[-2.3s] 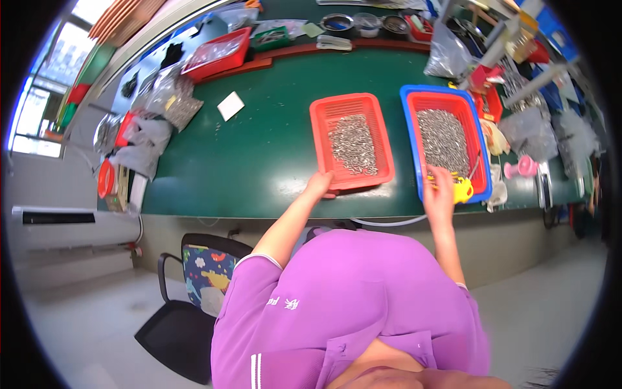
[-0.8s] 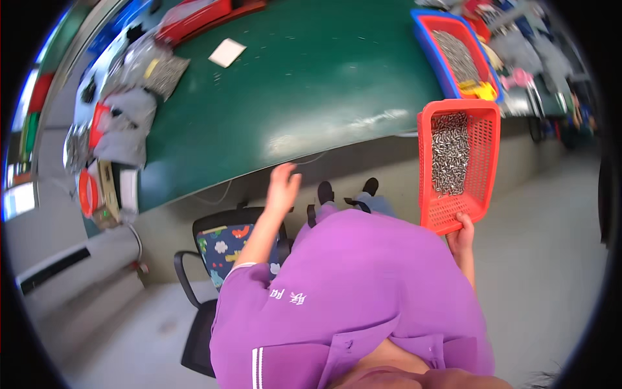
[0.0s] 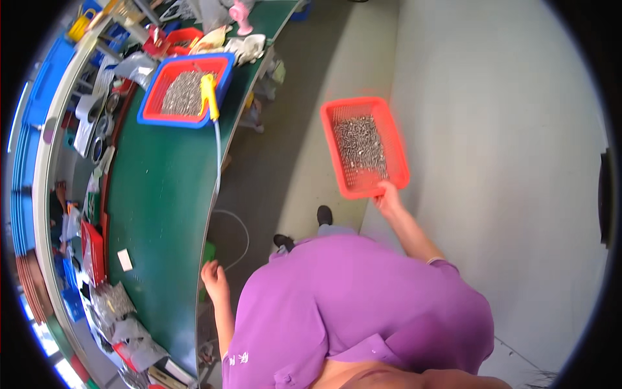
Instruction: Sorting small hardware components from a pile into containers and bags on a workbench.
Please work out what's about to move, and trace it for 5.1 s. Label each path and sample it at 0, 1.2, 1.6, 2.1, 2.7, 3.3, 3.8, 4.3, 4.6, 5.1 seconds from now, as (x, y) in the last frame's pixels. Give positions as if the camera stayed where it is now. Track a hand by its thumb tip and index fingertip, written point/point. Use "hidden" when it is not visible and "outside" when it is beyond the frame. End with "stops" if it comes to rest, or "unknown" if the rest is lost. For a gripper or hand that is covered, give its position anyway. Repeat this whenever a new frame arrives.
red plastic basket of small metal parts: (364, 147) (391, 117) (386, 119) (386, 136) (342, 152) (318, 157) (309, 160) stops
left hand: (219, 265)/(215, 260) (229, 241)/(226, 233) (236, 232)/(234, 224) (256, 217)/(252, 205) (333, 195)/(324, 172) (321, 204)/(308, 178) (315, 206)/(305, 183) stops
right hand: (377, 177)/(374, 176) (395, 154)/(393, 153) (395, 158)/(392, 158) (396, 173)/(392, 168) (382, 189)/(372, 189) (343, 157)/(334, 147) (348, 171)/(347, 165) (336, 189)/(330, 183) (337, 185)/(332, 180) (331, 185)/(324, 180)

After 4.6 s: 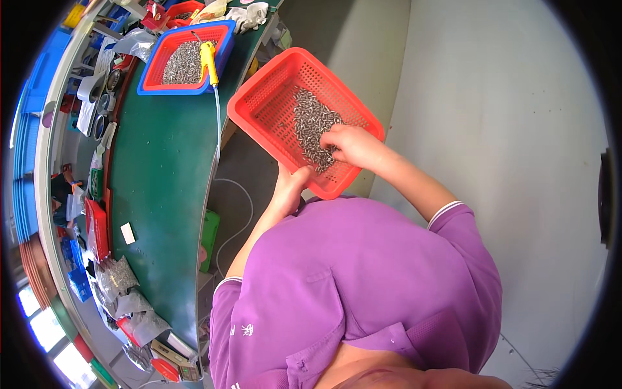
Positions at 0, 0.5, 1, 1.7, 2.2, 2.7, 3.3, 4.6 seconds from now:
red plastic basket of small metal parts: (305, 123) (306, 122) (308, 122) (307, 125) (305, 123) (301, 124) (294, 130) (241, 167)
handful of small metal parts: hidden hidden hidden hidden hidden (334, 129) (355, 109) hidden
left hand: (310, 170)/(300, 148) (309, 167)/(300, 146) (310, 170)/(301, 148) (311, 171)/(302, 148) (309, 169)/(298, 147) (306, 171)/(296, 147) (296, 173)/(285, 153) (263, 193)/(250, 188)
right hand: (334, 150)/(328, 144) (327, 150)/(319, 144) (323, 152)/(321, 147) (318, 137)/(317, 133) (315, 162)/(312, 157) (336, 119)/(329, 119) (375, 93)/(350, 97) (403, 94)/(407, 93)

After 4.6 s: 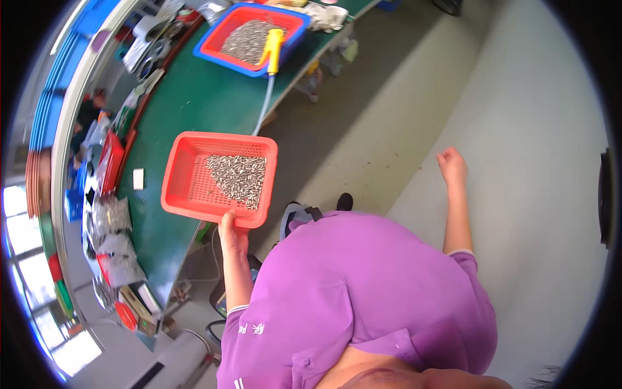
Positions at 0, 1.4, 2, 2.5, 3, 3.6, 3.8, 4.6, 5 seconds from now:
red plastic basket of small metal parts: (220, 179) (198, 169) stops
yellow air blow gun: (273, 48) (316, 68) (283, 121) (302, 114) (280, 127) (270, 119) (272, 117) (262, 128) (265, 119)
left hand: (231, 212)/(226, 199) (239, 188)/(246, 194) (196, 135)/(193, 128) (197, 105)/(196, 104) (240, 47)/(237, 39) (224, 163)/(200, 169) (223, 162)/(198, 168) (214, 183)/(203, 188) (218, 157)/(197, 157)
right hand: (439, 156)/(443, 156) (291, 91)/(295, 91) (267, 127)/(267, 127) (285, 108)/(282, 112) (270, 119)/(270, 115) (251, 111)/(257, 102) (251, 113)/(256, 103) (238, 126)/(244, 116) (239, 119)/(247, 108)

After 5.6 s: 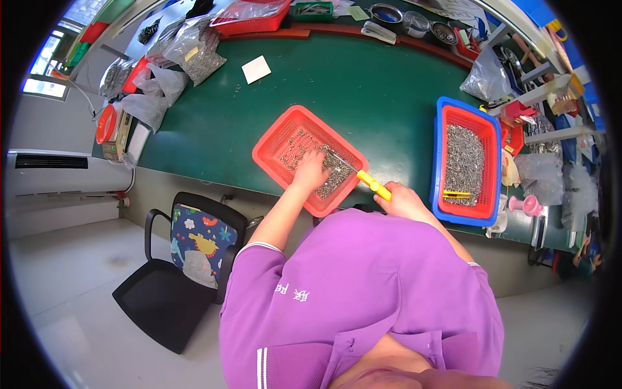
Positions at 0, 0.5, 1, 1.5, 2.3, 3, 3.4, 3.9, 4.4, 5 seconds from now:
yellow air blow gun: (374, 185) (373, 182) (376, 185) (377, 185) (358, 189) (364, 172) (378, 186) (377, 184) (381, 185) (370, 187)
left hand: (327, 172)/(322, 153) (331, 179)/(324, 155) (331, 178)/(325, 156) (334, 171)/(325, 148) (320, 189)/(307, 173) (326, 169)/(308, 143) (328, 183)/(324, 155) (336, 185)/(336, 158) (336, 183)/(334, 157) (331, 189)/(324, 168)
right hand: (376, 198)/(386, 193) (374, 195)/(385, 191) (378, 198)/(390, 195) (380, 198)/(391, 195) (364, 201)/(374, 195) (367, 185)/(379, 183) (382, 199)/(394, 194) (380, 196)/(392, 192) (385, 198)/(396, 195) (374, 199)/(385, 196)

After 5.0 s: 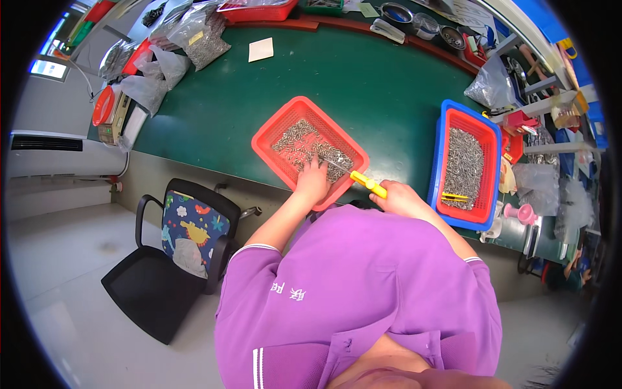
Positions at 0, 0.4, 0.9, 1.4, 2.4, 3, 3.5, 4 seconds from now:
yellow air blow gun: (368, 184) (353, 184) (354, 177) (364, 171) (349, 176) (377, 181) (370, 182) (366, 187)
left hand: (327, 183)/(322, 162) (320, 183)/(308, 169) (298, 163)/(287, 150) (314, 158)/(306, 135) (308, 162)/(295, 145) (318, 167)/(311, 142) (313, 170)/(300, 147) (315, 179)/(302, 160)
right hand: (372, 197)/(382, 194) (357, 196)/(368, 192) (358, 190)/(368, 188) (364, 183)/(375, 182) (352, 189)/(359, 183) (380, 193)/(391, 191) (374, 195)/(384, 193) (370, 199)/(381, 196)

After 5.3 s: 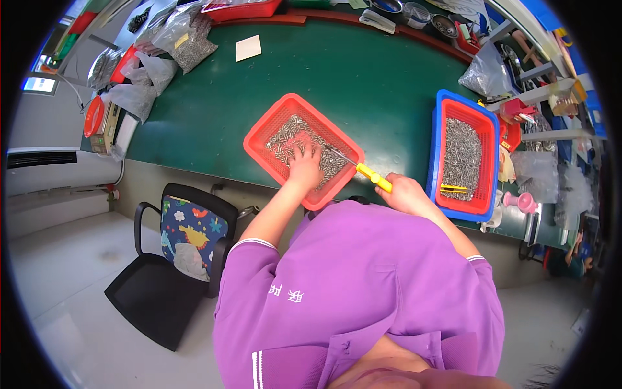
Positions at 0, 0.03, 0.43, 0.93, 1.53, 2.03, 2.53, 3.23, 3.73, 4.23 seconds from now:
yellow air blow gun: (374, 177) (373, 177) (375, 179) (373, 186) (359, 183) (368, 175) (368, 167) stops
left hand: (321, 174)/(316, 146) (323, 175)/(319, 147) (316, 166)/(305, 139) (314, 183)/(303, 168) (317, 180)/(305, 159) (321, 164)/(313, 145) (320, 154)/(312, 133) (313, 137)/(308, 121) (306, 147)/(300, 134) (294, 138)/(286, 129)
right hand: (378, 190)/(389, 187) (378, 190)/(389, 187) (381, 190)/(393, 186) (378, 197)/(390, 195) (365, 194)/(376, 191) (371, 188)/(381, 186) (370, 181)/(382, 180) (368, 179)/(379, 177) (362, 180)/(373, 178) (363, 180)/(374, 177)

